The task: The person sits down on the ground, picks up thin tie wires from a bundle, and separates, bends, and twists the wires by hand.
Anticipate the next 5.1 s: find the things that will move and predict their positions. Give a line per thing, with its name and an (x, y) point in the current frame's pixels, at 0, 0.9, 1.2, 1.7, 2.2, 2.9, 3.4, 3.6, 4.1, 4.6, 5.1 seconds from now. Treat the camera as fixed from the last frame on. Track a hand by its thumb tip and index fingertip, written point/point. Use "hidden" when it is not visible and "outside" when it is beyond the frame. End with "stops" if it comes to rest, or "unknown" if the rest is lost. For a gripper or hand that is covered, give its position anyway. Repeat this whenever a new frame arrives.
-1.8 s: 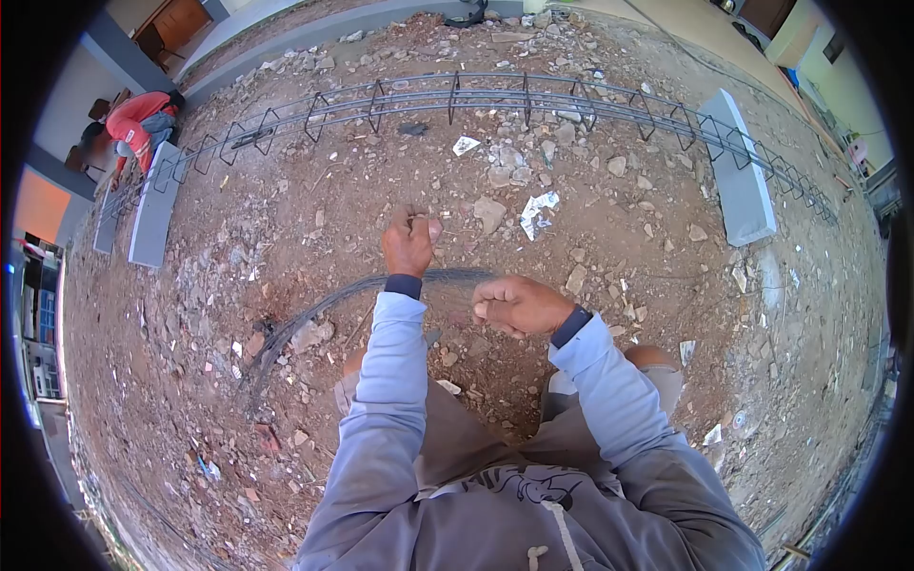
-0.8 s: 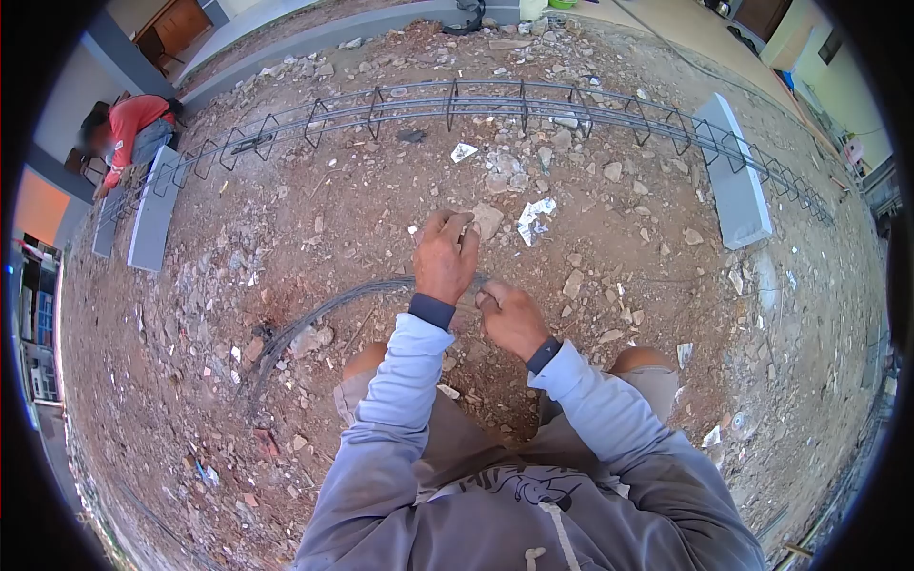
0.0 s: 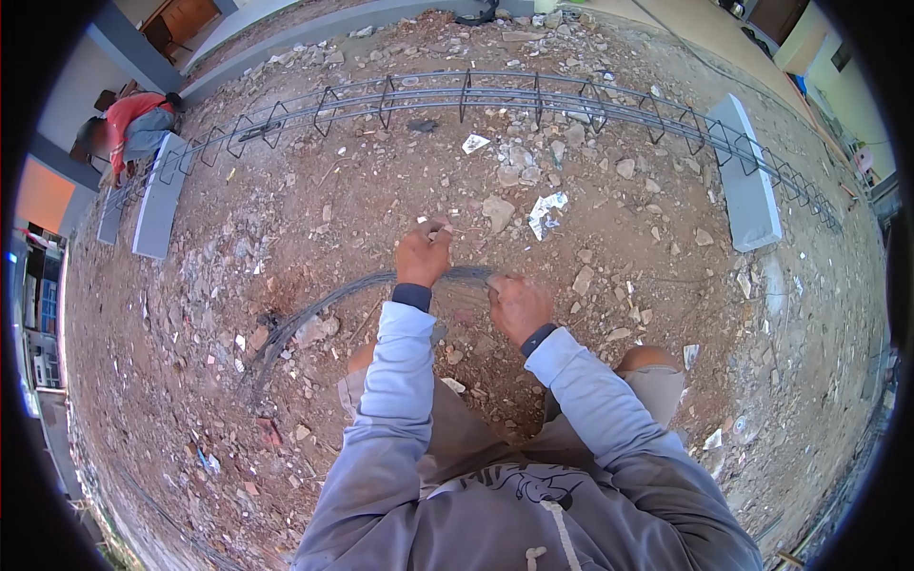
thin tie wire strands: (471, 268) (436, 271) (431, 271) (415, 271) (416, 273) (406, 271) (413, 274) (407, 269) (414, 272) (435, 284) (394, 290)
left hand: (450, 227)/(442, 228) (380, 223)/(380, 216) (378, 223)/(379, 221) (321, 232)/(325, 233) (310, 245)/(312, 241) (264, 263)/(278, 250) (271, 260)/(283, 251) (272, 261)/(288, 253) (291, 249)/(304, 235) (358, 220)/(369, 205) (269, 256)/(275, 240)
right hand: (495, 291)/(497, 290) (471, 288)/(473, 288) (472, 284)/(473, 285) (484, 283)/(489, 282) (503, 286)/(505, 285) (547, 269)/(550, 263) (557, 263)/(552, 257) (534, 261)/(530, 255) (522, 280)/(519, 270) (481, 301)/(481, 296) (494, 296)/(498, 301)

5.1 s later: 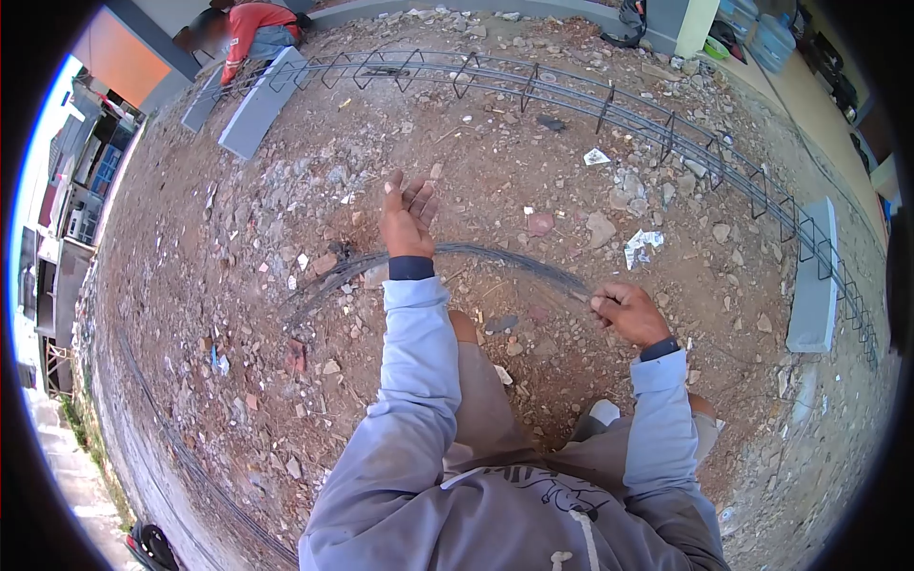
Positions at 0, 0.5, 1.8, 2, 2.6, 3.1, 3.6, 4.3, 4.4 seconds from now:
thin tie wire strands: (507, 263) (502, 260) (517, 255) (522, 259) (557, 265) (562, 218) (552, 229) (578, 226) (574, 224)
left hand: (390, 185)/(399, 173) (386, 181)/(390, 168) (396, 183)/(408, 168) (412, 185)/(418, 165) (497, 185)/(500, 177) (558, 200)/(558, 198) (547, 193)/(551, 196) (572, 211)/(579, 215) (561, 205)/(566, 210)
right hand: (595, 302)/(595, 308) (590, 300)/(590, 290) (620, 289)/(616, 291) (628, 292)/(622, 299) (623, 247)/(621, 239) (555, 167)/(557, 165) (543, 169)/(545, 168) (574, 166)/(578, 153) (591, 200)/(596, 191)

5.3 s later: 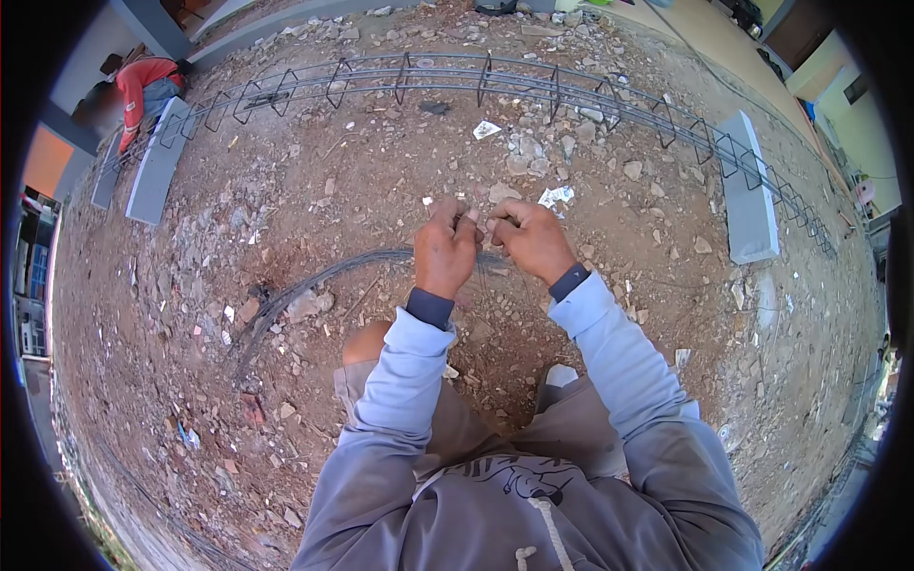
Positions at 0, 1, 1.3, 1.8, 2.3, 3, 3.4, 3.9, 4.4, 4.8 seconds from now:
thin tie wire strands: (480, 233) (497, 230) (505, 228) (468, 223) (480, 231) (432, 220) (376, 265) (406, 260) (461, 260) (447, 256)
left hand: (471, 214)/(471, 218) (476, 222)/(484, 217) (493, 238)/(505, 232) (431, 200)/(425, 198) (473, 219)/(476, 217) (373, 202)/(387, 192) (282, 222)/(287, 208) (334, 204)/(344, 198) (429, 198)/(437, 214) (388, 192)/(396, 211)
right hand: (495, 226)/(494, 226) (524, 214)/(519, 211) (526, 207)/(516, 200) (506, 224)/(502, 224) (484, 230)/(482, 235) (524, 191)/(519, 191) (462, 331)/(467, 297) (456, 295)/(469, 298) (483, 283)/(484, 268) (496, 276)/(490, 271)

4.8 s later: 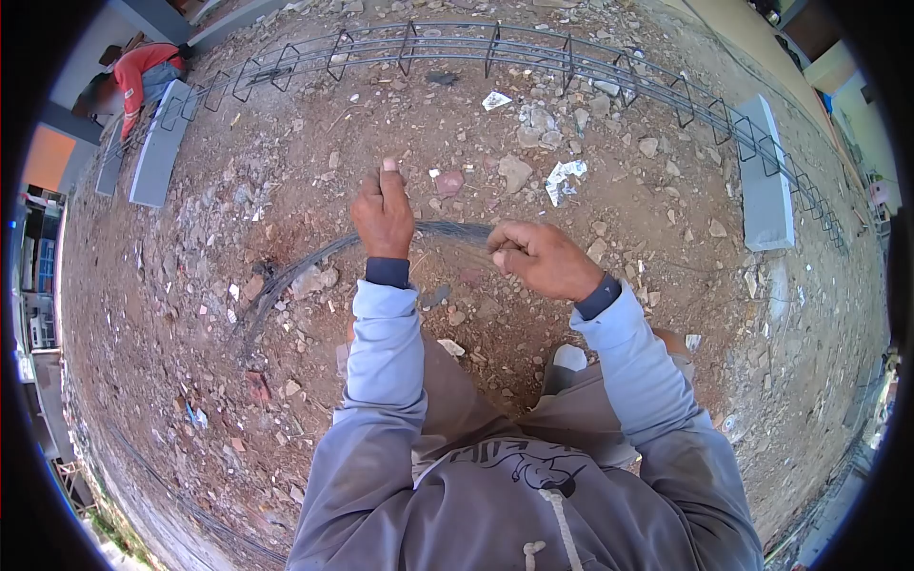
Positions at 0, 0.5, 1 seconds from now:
left hand: (388, 166)/(397, 185) (354, 166)/(370, 180) (387, 163)/(396, 183)

